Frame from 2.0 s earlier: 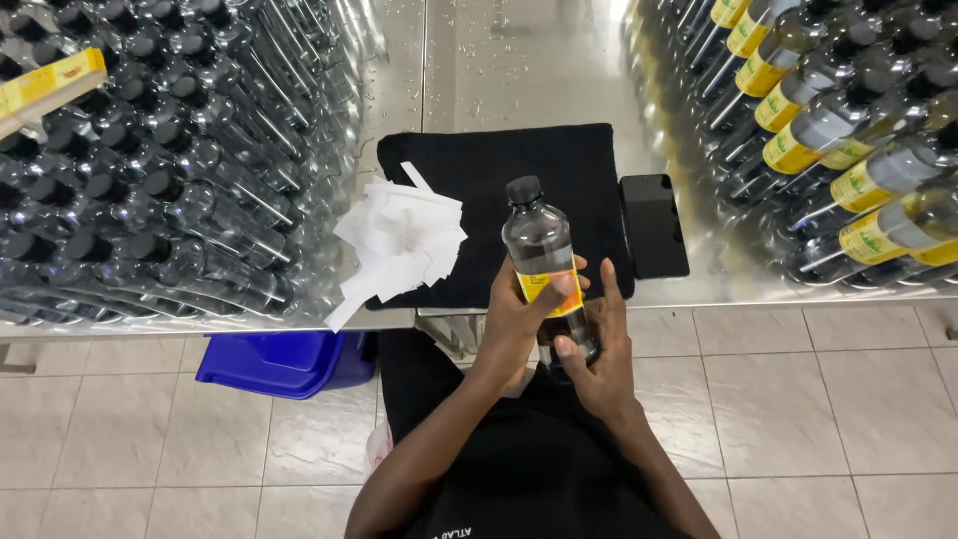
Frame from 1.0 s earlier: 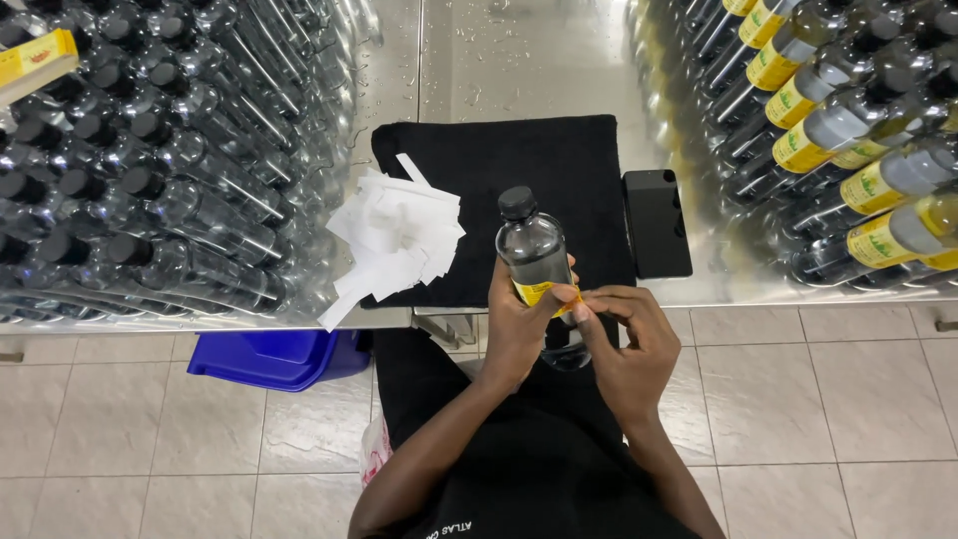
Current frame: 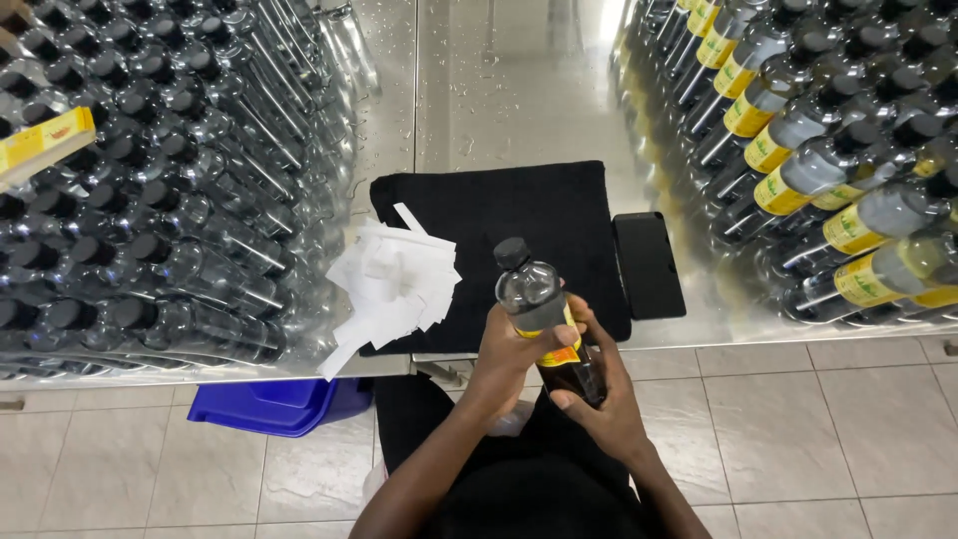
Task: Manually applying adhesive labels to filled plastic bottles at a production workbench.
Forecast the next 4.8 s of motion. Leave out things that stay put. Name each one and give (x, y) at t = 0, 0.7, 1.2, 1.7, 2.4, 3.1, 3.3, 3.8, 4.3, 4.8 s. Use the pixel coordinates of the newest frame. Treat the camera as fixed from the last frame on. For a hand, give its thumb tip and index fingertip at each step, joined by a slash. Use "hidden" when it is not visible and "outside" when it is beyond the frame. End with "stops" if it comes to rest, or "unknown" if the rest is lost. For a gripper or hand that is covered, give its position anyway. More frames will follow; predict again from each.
clear bottle with yellow label: (548, 322) (551, 309) (563, 312) (632, 319) (786, 270) (805, 234) (805, 230) hidden hidden hidden
stack of yellow labels: (42, 145) (42, 145) (42, 145) (42, 145) (42, 145) (42, 145) (42, 145) (42, 145) outside outside
left hand: (577, 328)/(570, 292) (585, 297)/(569, 279) (601, 313)/(575, 279) (650, 365)/(639, 316) (568, 333)/(563, 298) (376, 337)/(370, 329) (390, 333)/(383, 325) (309, 372)/(298, 361) (11, 193)/outside outside/(3, 111)
right hand: (554, 392)/(579, 307) (546, 378)/(589, 307) (559, 374)/(627, 309) (618, 391)/(646, 328) (735, 288)/(764, 309) (747, 259)/(814, 258) (749, 257)/(813, 258) (621, 244)/(655, 220) (547, 276)/(572, 247) (539, 331)/(556, 285)

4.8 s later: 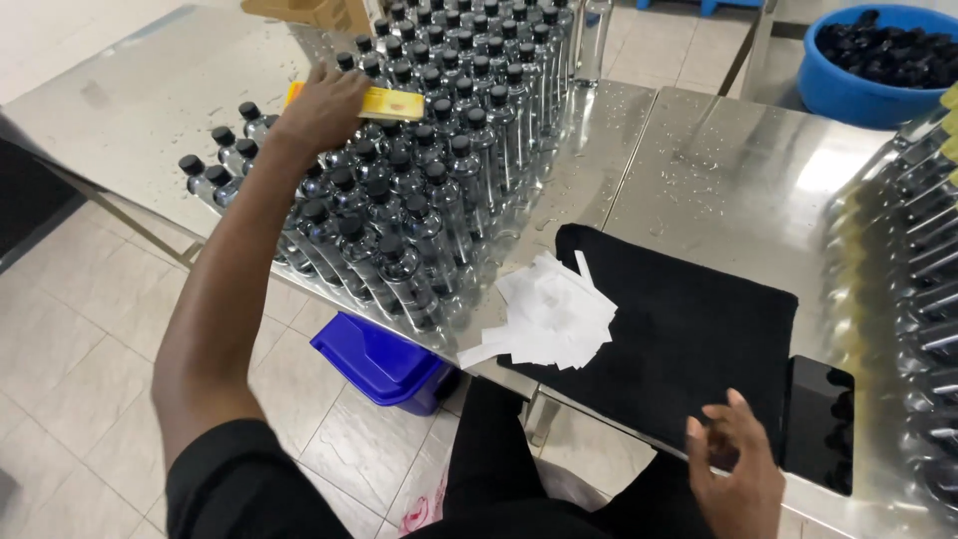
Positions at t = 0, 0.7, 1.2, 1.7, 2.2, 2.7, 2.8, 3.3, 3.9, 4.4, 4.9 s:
stack of yellow labels: (356, 100) (629, 428) (673, 378) (653, 395) (657, 449) (792, 367) (771, 366) (755, 368) (771, 401) (801, 411) (802, 419)
yellow rubber band: hidden hidden hidden hidden (487, 296) (490, 269) stops
left hand: (357, 112)/(375, 83) (599, 432)/(607, 409) (662, 386)/(656, 373) (616, 350)/(618, 349) (496, 288)/(500, 274) (524, 318)/(514, 289) (549, 335)/(542, 301) (723, 389)/(718, 370) (784, 389)/(763, 380) (795, 394)/(770, 375) (770, 383)/(763, 373)
right hand: (695, 424)/(736, 390) (657, 447)/(652, 415) (658, 414)/(680, 447) (648, 442)/(648, 451) (676, 487)/(674, 513) (791, 406)/(813, 426) (785, 410)/(798, 419) (774, 414)/(785, 385) (745, 423)/(770, 428) (826, 446)/(789, 434) (835, 459)/(815, 442)

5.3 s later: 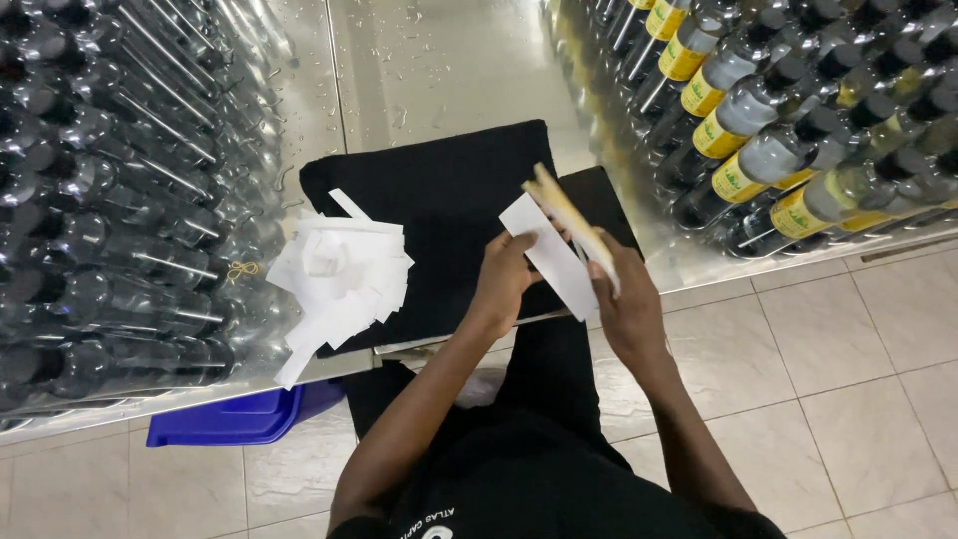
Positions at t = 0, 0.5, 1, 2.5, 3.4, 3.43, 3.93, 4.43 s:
stack of yellow labels: (566, 247) (538, 240) (539, 249) (545, 262) (525, 268) (524, 271) (521, 266) (554, 245)
left hand: (537, 227)/(549, 212) (544, 230)/(536, 204) (549, 238)/(544, 208) (510, 275)/(535, 235) (488, 270)/(495, 235) (487, 270)/(493, 238) (484, 270)/(494, 243) (520, 215)/(526, 191)
right hand: (591, 264)/(600, 234) (558, 288)/(568, 246) (550, 310)/(576, 241) (561, 272)/(568, 248) (551, 283)/(557, 261) (553, 284)/(559, 261) (552, 283)/(554, 248) (568, 267)/(578, 244)

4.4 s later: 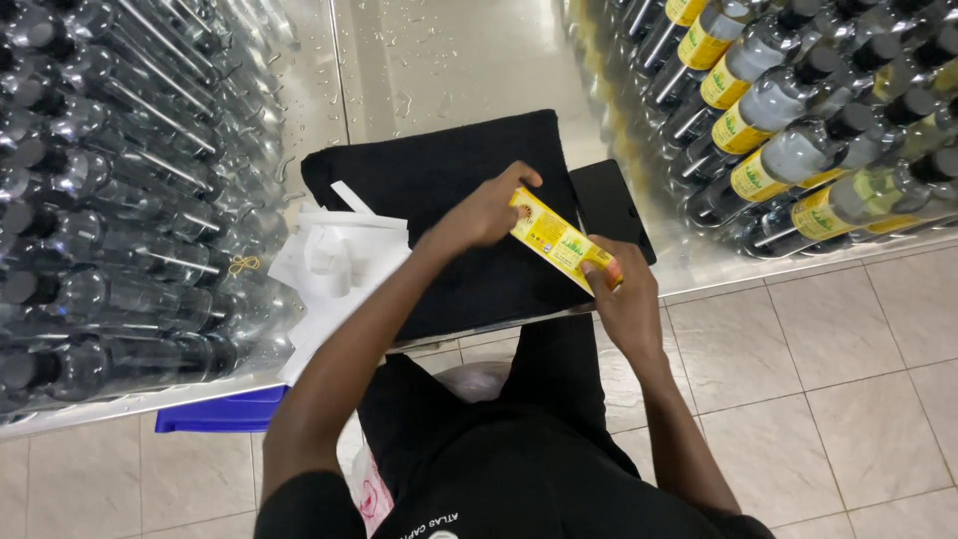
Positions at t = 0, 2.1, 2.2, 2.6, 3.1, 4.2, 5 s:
stack of yellow labels: (564, 244) (554, 225) stops
clear unlabeled bottle with black cap: hidden hidden (316, 34) (453, 231) stops
pile of white backing papers: (335, 269) (335, 269) (335, 269) (335, 269) (335, 269) (302, 283) (302, 292)
right hand: (579, 268)/(590, 245) (591, 281)/(602, 255) (568, 298)/(579, 267) (462, 277)/(492, 226) (447, 272)/(484, 221) (539, 292)/(542, 267) (563, 269)/(556, 256)

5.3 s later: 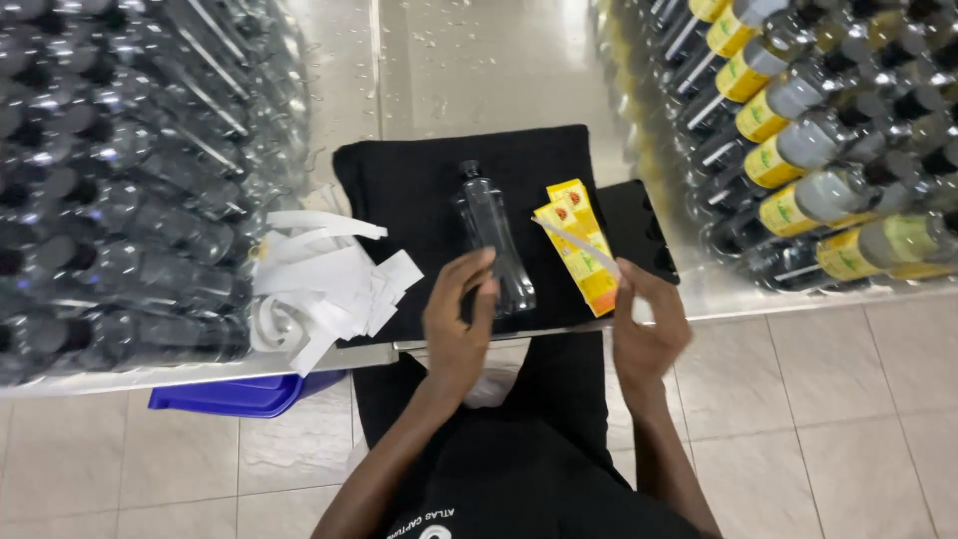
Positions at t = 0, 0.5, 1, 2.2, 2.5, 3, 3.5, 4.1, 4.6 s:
single yellow adhesive label: (584, 249) (559, 282) (564, 292) (574, 367) (524, 356) (535, 350) (565, 312) (556, 330) (504, 307)
left hand: (497, 285)/(491, 252) (519, 272)/(527, 257) (539, 284)/(538, 272) (541, 338)/(556, 320) (493, 304)/(503, 290) (547, 316)/(543, 287) (575, 375)/(573, 324) (555, 373)/(549, 304) (473, 317)/(480, 274)
right hand: (619, 280)/(617, 270) (542, 290)/(558, 267) (543, 298)/(555, 272) (615, 341)/(609, 333) (615, 367)/(608, 358) (576, 312)/(575, 307) (613, 322)/(605, 315) (555, 347)/(553, 339) (514, 330)/(511, 319)

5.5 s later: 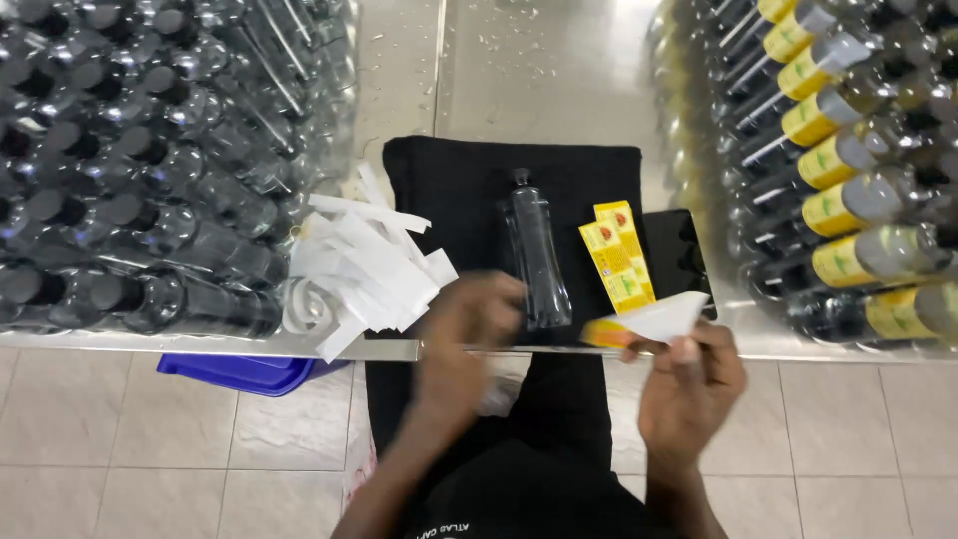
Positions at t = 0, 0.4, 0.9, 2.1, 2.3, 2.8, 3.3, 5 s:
clear unlabeled bottle with black cap: (537, 253) (537, 253) (529, 242) (500, 249) (498, 253) (509, 251) stops
single yellow adhesive label: (647, 322) (568, 314) (406, 326) (433, 316) (443, 319) (455, 293) (455, 282) (496, 300)
left hand: (494, 303)/(499, 291) (546, 351)/(539, 324) (387, 327)/(379, 304) (413, 307)/(410, 296) (422, 316)/(416, 301) (450, 292)/(430, 290) (446, 282)/(438, 266) (470, 314)/(465, 288)
right hand: (679, 343)/(675, 336) (586, 381)/(563, 349) (521, 281)/(559, 235) (487, 272)/(519, 217) (482, 274)/(515, 212) (487, 270)/(526, 215) (562, 291)/(541, 291) (642, 470)/(638, 500)

